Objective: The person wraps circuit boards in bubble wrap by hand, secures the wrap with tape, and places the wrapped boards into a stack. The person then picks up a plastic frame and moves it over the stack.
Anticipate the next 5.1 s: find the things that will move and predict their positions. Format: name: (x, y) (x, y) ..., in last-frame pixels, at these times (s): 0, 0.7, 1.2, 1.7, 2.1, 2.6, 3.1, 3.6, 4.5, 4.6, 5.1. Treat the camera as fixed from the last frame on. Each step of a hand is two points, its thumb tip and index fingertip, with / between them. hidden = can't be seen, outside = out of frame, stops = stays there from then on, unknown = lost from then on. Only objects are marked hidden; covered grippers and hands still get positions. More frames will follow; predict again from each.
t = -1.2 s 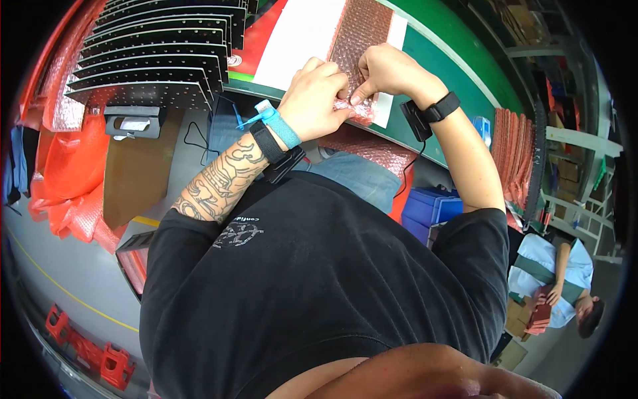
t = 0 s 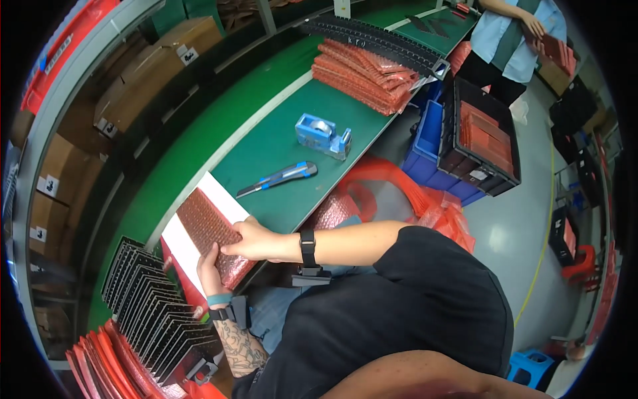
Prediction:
circuit board in red bubble wrap: (212, 234) (261, 104) (321, 86) (330, 94) (326, 92) (333, 99) (343, 108) stops
long black slotted plastic frame: (374, 44) (374, 41) (377, 40) (392, 27) (416, 11) (433, 19) outside (214, 112) (260, 83) (282, 63) (375, 38)
left hand: (212, 245)/(215, 237) (252, 95)/(262, 91) (323, 77)/(326, 78) (343, 94)/(330, 101) (346, 105)/(339, 108) (367, 100)/(366, 106) (359, 97)/(356, 83) (226, 313)/(228, 294) (195, 366)/(194, 359) (195, 365)/(195, 356) (191, 369)/(189, 358)
right hand: (226, 246)/(231, 236) (439, 61)/(434, 65) (443, 53)/(441, 54) (471, 40)/(466, 37) (496, 56)/(487, 51) (520, 95)/(513, 86) (504, 61)/(496, 50) (406, 86)/(389, 58) (380, 89)/(373, 71) (401, 82)/(394, 65) (441, 64)/(438, 61)

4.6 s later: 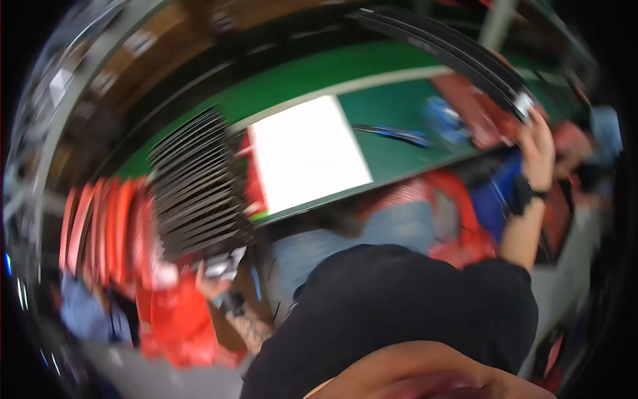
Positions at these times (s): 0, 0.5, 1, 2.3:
long black slotted plastic frame: (454, 52) (514, 78) (526, 86) (216, 268)
slotted rack filled with black circuit boards: (197, 185) (196, 188) (204, 173) (203, 191)
left hand: (204, 260)/(209, 252) (194, 262)/(198, 251) (193, 257)/(189, 252) (203, 256)/(202, 248)
right hand: (529, 123)/(528, 108) (551, 131)/(550, 127) (562, 135)/(554, 131) (225, 256)/(222, 251)

